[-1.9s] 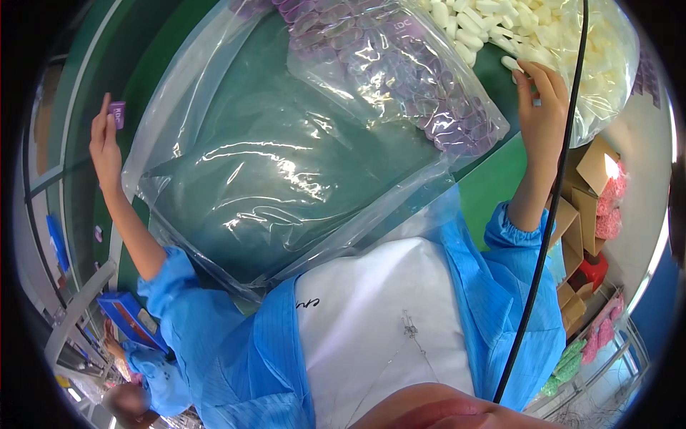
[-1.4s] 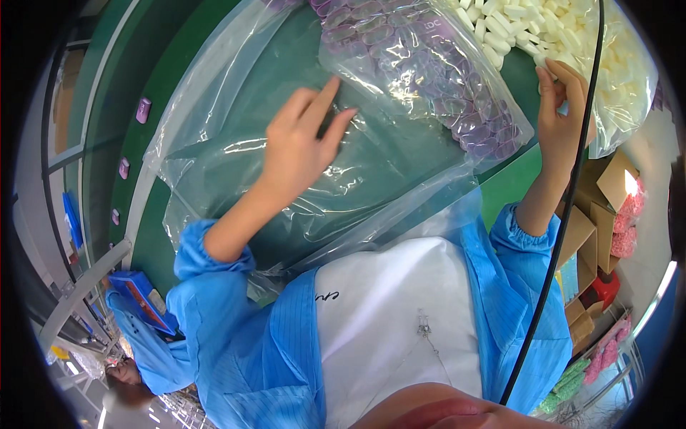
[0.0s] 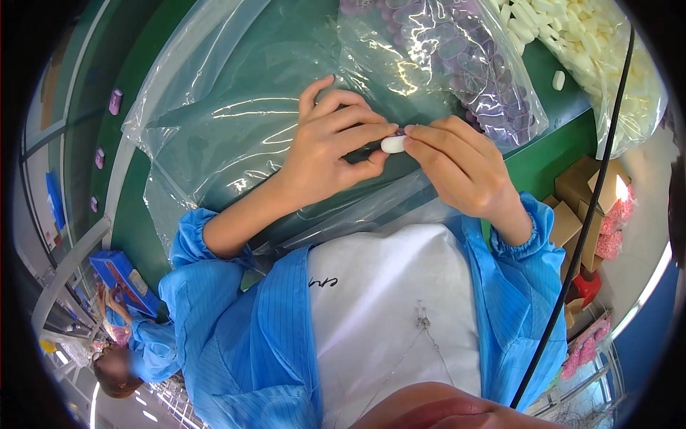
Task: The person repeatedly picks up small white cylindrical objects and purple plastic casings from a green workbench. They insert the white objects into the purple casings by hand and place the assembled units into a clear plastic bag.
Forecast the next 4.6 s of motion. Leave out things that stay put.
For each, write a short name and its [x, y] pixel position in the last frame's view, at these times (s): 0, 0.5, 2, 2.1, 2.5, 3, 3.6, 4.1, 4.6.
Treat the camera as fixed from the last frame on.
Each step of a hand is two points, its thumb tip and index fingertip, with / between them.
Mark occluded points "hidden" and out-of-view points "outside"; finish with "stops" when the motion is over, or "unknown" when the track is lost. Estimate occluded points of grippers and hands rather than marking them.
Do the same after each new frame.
purple plastic casing: [396, 134] [364, 140] [117, 108] stops
purple plastic casing: hidden hidden [374, 33] [372, 53] [374, 127] [363, 123] [362, 119] [356, 117] [360, 123]
white oblong insert: [393, 144] [371, 143] hidden hidden hidden hidden hidden hidden hidden
white oblong insert: hidden hidden [461, 110] [445, 118] [381, 135] [367, 132] stops
left hand: [378, 153]/[390, 135] [356, 151]/[366, 132] [353, 53]/[340, 33] [354, 71]/[340, 51] [368, 143]/[375, 121] stops
right hand: [423, 164]/[414, 138] [389, 158]/[374, 140] [464, 120]/[476, 102] [449, 130]/[460, 110] [396, 154]/[389, 127] [399, 151]/[381, 123] [399, 150]/[386, 126] [397, 143]/[386, 125] [387, 151]/[373, 129]

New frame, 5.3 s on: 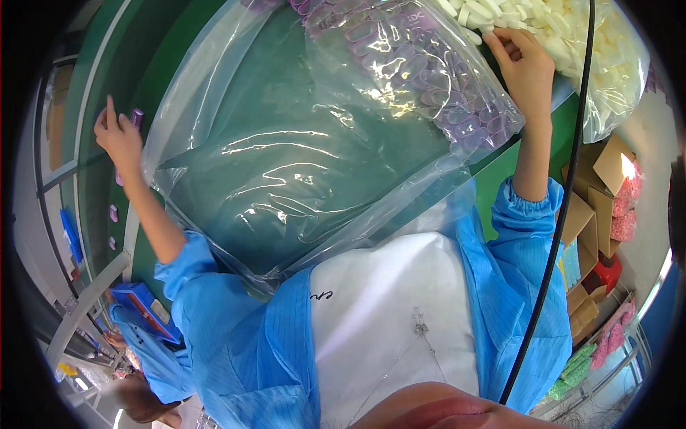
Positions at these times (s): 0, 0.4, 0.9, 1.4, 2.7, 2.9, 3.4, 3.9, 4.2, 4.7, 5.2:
purple plastic casing: [136, 118] [123, 169] stops
purple plastic casing: hidden hidden hidden [330, 183] [338, 164] [337, 165] [332, 170] [172, 98] [136, 107] [131, 132] [131, 132]
purple plastic casing: hidden hidden hidden [340, 162] [344, 140] [344, 140] [344, 140] [344, 140] [344, 140] [349, 123] [317, 136]
purple plastic casing: hidden hidden hidden [343, 145] [353, 88] stops
white oblong insert: hidden [492, 36] [493, 36] [446, 131] [348, 173] [345, 173] [341, 174] [161, 103] [136, 100] hidden hidden
white oblong insert: hidden hidden hidden hidden hidden hidden hidden hidden hidden [456, 7] [327, 136]
left hand: [127, 111]/[122, 95] [364, 79]/[351, 38] [391, 59]/[363, 15] [344, 175]/[334, 127] [345, 179]/[338, 159] [345, 179]/[339, 159] [341, 180]/[334, 162] [172, 109]/[159, 98] [128, 106]/[126, 97] [356, 141]/[340, 115] [335, 147]/[335, 120]
right hand: [486, 37]/[493, 34] [492, 42]/[500, 39] [490, 42]/[499, 38] [443, 142]/[454, 123] [373, 179]/[360, 160] [369, 181]/[356, 162] [361, 190]/[342, 170] [477, 41]/[483, 31] [462, 17]/[475, 9] [460, 12]/[467, 8] [344, 144]/[336, 132]

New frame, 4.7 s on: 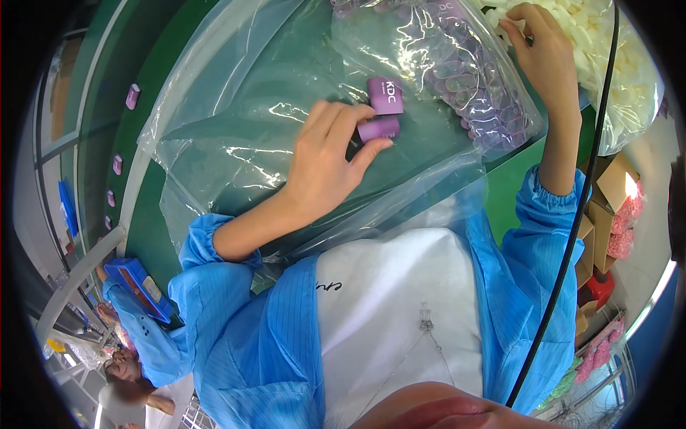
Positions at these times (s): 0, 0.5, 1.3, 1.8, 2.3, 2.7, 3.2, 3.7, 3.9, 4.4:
purple plastic casing: [378, 129] [343, 140] [347, 138] [350, 135] [356, 138] [270, 89] [141, 96] [128, 142] stops
purple plastic casing: [385, 95] [385, 95] [385, 95] [385, 95] [385, 95] [385, 95] [385, 95] [408, 77] [395, 111] [389, 115]
white oblong insert: [504, 17] [353, 141] [354, 140] [363, 141] [365, 143] [257, 91] [142, 88] hidden hidden hidden
white oblong insert: hidden hidden hidden hidden hidden hidden [508, 26] [455, 100] [426, 119] [396, 114]
left hand: [383, 147]/[369, 118] [359, 151]/[363, 124] [365, 145]/[368, 124] [369, 147]/[370, 125] [368, 148]/[374, 126] [252, 95]/[242, 64] [134, 87]/[128, 78] [416, 84]/[394, 67] [403, 124]/[401, 84] [399, 125]/[406, 101]
right hand: [508, 23]/[515, 20] [371, 152]/[365, 139] [377, 156]/[365, 130] [384, 151]/[377, 132] [391, 160]/[377, 138] [472, 99]/[479, 80] [513, 29]/[518, 22] [458, 110]/[460, 89] [434, 130]/[435, 112] [413, 129]/[408, 113]

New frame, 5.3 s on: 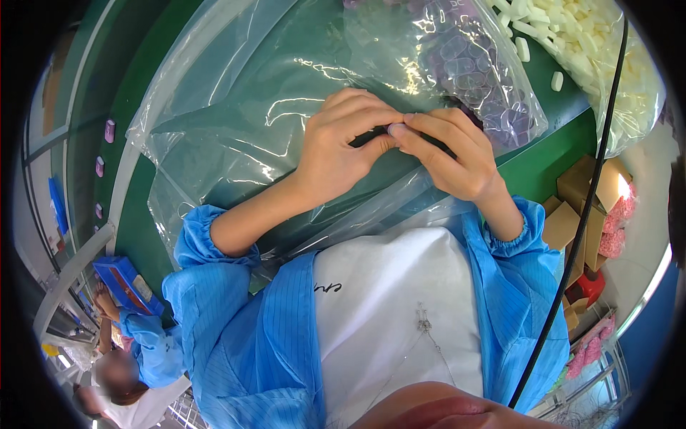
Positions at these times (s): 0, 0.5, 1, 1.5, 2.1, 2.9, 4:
purple plastic casing: [391, 129] [311, 105] [121, 111] [88, 204] stops
purple plastic casing: hidden hidden hidden outside [376, 128] [369, 129] [381, 126]
white oblong insert: [393, 129] [294, 108] hidden hidden hidden hidden hidden
white oblong insert: hidden hidden [523, 50] [543, 56] [379, 142] [374, 135] [381, 138]
left hand: [397, 139]/[399, 118] [276, 107]/[264, 68] [110, 102]/[98, 93] [379, 9]/outside [365, 142]/[371, 121] [369, 145]/[375, 124] [370, 147]/[377, 123]
right hand: [414, 149]/[404, 126] [506, 129]/[518, 120] [525, 54]/[527, 47] [545, 59]/[550, 55] [396, 154]/[390, 136] [398, 151]/[391, 135] [413, 150]/[399, 127]

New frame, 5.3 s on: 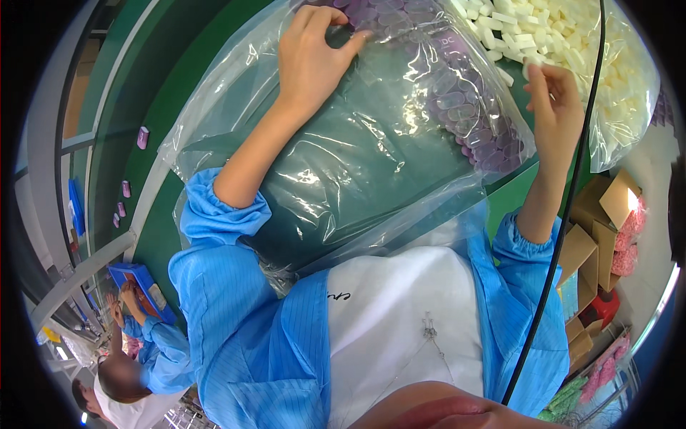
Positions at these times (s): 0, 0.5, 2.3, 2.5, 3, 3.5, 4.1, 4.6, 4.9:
purple plastic casing: [355, 20] [319, 76] [371, 158] [220, 103] [129, 175] stops
purple plastic casing: hidden hidden hidden hidden hidden [355, 14] [383, 163] stops
white oblong insert: [531, 68] [436, 151] [382, 163] [210, 96] hidden hidden hidden hidden hidden
white oblong insert: hidden hidden hidden hidden [490, 36] [496, 89] [388, 164] [382, 165] [379, 164]
left hand: [364, 38]/[339, 21] [330, 88]/[317, 78] [380, 171]/[381, 152] [208, 106]/[203, 82] [193, 65]/[193, 50] [359, 27]/[335, 17] [382, 170]/[384, 152] stops
right hand: [527, 69]/[530, 68] [433, 162]/[441, 139] [403, 176]/[391, 161] [485, 142]/[490, 126] [489, 44]/[497, 36] [484, 101]/[498, 93] [401, 174]/[398, 160] [391, 170]/[394, 168] [393, 176]/[396, 167]

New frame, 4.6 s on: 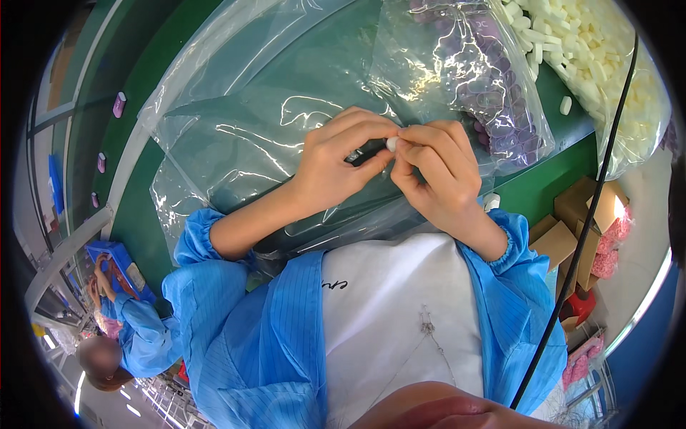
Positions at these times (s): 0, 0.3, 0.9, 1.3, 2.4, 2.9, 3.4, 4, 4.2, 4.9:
purple plastic casing: [390, 139] [387, 138] [393, 142] [392, 142] [380, 132] [385, 129] [384, 133] [325, 80] [118, 62] [113, 91]
white oblong insert: [392, 144] [390, 142] [399, 143] [395, 142] [385, 132] [391, 134] [386, 136] [314, 92] hidden hidden
left hand: [387, 150]/[396, 130] [385, 150]/[394, 130] [392, 152]/[396, 132] [394, 153]/[398, 132] [383, 141]/[387, 119] [386, 143]/[389, 120] [383, 146]/[387, 123] [291, 94]/[291, 64] [118, 62]/[119, 46] outside
right hand: [400, 149]/[407, 149] [403, 156]/[409, 147] [426, 166]/[416, 139] [429, 166]/[417, 143] [407, 150]/[395, 129] [418, 148]/[408, 126] [406, 154]/[392, 133] [455, 160]/[473, 136] [550, 83]/[559, 71] [522, 39]/[522, 31]

